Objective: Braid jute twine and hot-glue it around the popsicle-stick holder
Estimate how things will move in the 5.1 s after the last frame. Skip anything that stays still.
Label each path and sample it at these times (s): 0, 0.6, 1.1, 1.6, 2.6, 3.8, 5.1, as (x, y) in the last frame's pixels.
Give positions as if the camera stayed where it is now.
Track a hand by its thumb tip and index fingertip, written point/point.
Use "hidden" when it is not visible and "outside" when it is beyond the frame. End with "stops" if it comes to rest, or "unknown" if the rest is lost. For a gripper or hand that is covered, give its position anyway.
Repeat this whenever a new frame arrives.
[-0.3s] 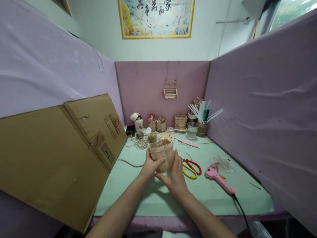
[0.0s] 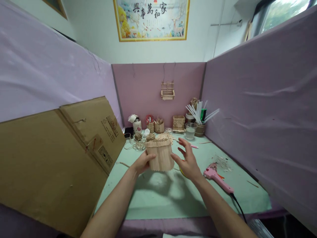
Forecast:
popsicle-stick holder with braided rim: (160, 155) (166, 164) (166, 164) (164, 163) (161, 153) (160, 157) (157, 153)
left hand: (156, 154)/(159, 147) (166, 167)/(164, 148) (167, 169)/(162, 147) unknown
right hand: (172, 153)/(178, 139) (167, 158)/(167, 146) (168, 160)/(169, 144) (166, 161)/(166, 146) (158, 163)/(162, 148) (163, 160)/(171, 144) (161, 166)/(167, 149)

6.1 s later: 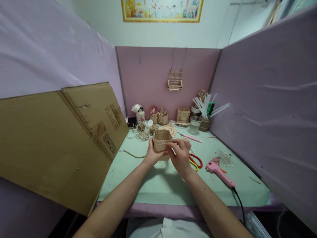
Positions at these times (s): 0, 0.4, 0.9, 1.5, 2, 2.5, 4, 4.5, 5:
popsicle-stick holder with braided rim: (162, 143) (163, 143) (165, 149) (166, 146) (162, 143) (154, 136) (167, 146) (156, 138) (145, 134)
left hand: (169, 151)/(157, 136) (169, 150)/(157, 136) (158, 148)/(165, 144) (166, 150)/(161, 136) (158, 144)/(158, 139) (149, 136)/(152, 133) (168, 154)/(160, 135) (149, 134)/(156, 135) (136, 131)/(143, 130)
right hand: (168, 145)/(166, 145) (168, 146)/(166, 143) (172, 150)/(166, 140) (166, 150)/(174, 136) (173, 152)/(174, 136) (173, 146)/(168, 147) (170, 151)/(177, 127) (181, 144)/(183, 135) (192, 161)/(189, 155)

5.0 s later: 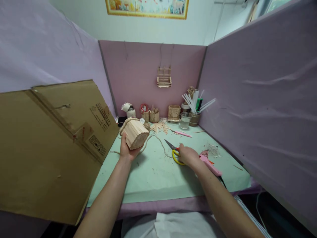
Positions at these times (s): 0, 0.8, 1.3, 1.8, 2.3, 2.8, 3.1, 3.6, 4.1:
popsicle-stick holder with braided rim: (135, 133) (138, 134) (139, 134) (126, 132) (133, 131) (155, 145) (187, 130) (199, 125) (185, 127)
red and yellow scissors: (176, 153) (202, 135) stops
braided jute twine with loose tail: (147, 142) (147, 142) (159, 138) (147, 141) (146, 141) (128, 157) (128, 157) (146, 142) (144, 145)
left hand: (125, 131)/(133, 130) (131, 131)/(137, 131) (129, 131)/(138, 130) (113, 132)/(126, 127) (123, 131)/(134, 128) (151, 145)/(148, 134) (161, 151)/(159, 153) (177, 153)/(177, 149) (141, 120)/(139, 120)
right hand: (182, 156)/(180, 150) (203, 139)/(205, 136) (190, 142)/(190, 139) (177, 108)/(175, 108) (167, 121)/(165, 121) (154, 144)/(164, 127) (183, 131)/(205, 121) (194, 125)/(221, 118) (179, 127)/(202, 121)

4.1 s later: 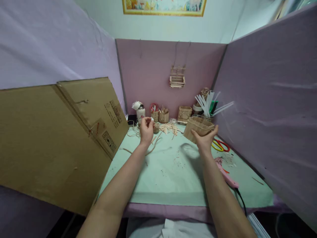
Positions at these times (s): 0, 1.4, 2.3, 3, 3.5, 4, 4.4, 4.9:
popsicle-stick holder with braided rim: (198, 130) (190, 136) (190, 136) (190, 136) (190, 136) (191, 136) (188, 140) (182, 140)
braided jute twine with loose tail: (154, 145) (151, 148) (160, 146) (162, 145) (166, 151) stops
left hand: (153, 119)/(151, 120) (137, 125)/(138, 124) (149, 127)/(150, 123) (153, 129)/(152, 133) (169, 131)/(170, 127) (197, 134)/(196, 134) (188, 138)/(187, 136) (183, 142)/(184, 139)
right hand: (192, 130)/(219, 125) (208, 127)/(199, 129) (176, 136)/(172, 142) (171, 141)/(168, 146) (182, 141)/(179, 138) (217, 140)/(216, 137) (191, 140)/(197, 129) (186, 143)/(189, 132)

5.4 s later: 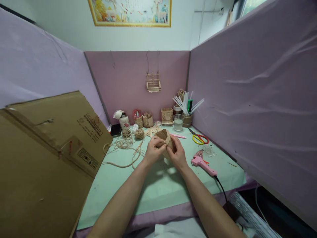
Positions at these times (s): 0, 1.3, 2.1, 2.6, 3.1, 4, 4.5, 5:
left hand: (165, 145)/(166, 144) (157, 143)/(152, 133) (162, 141)/(161, 129) (165, 147)/(159, 130) (170, 150)/(163, 136) (170, 149)/(162, 137) (170, 148)/(163, 138) (164, 143)/(162, 141)

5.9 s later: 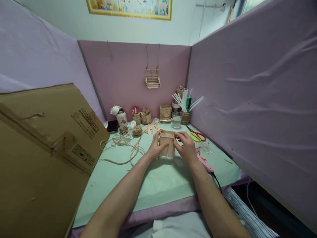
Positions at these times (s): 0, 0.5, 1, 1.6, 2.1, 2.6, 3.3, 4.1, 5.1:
popsicle-stick holder with braided rim: (167, 144) (168, 144) (168, 144) (168, 143) (168, 144) (163, 140) (170, 133) stops
right hand: (175, 139)/(173, 134) (176, 139)/(174, 135) (177, 139)/(176, 138) (170, 141)/(170, 136) (170, 141)/(170, 139) (167, 144)/(178, 127) (164, 140)/(181, 130) (169, 134)/(168, 131) (156, 146)/(154, 148)

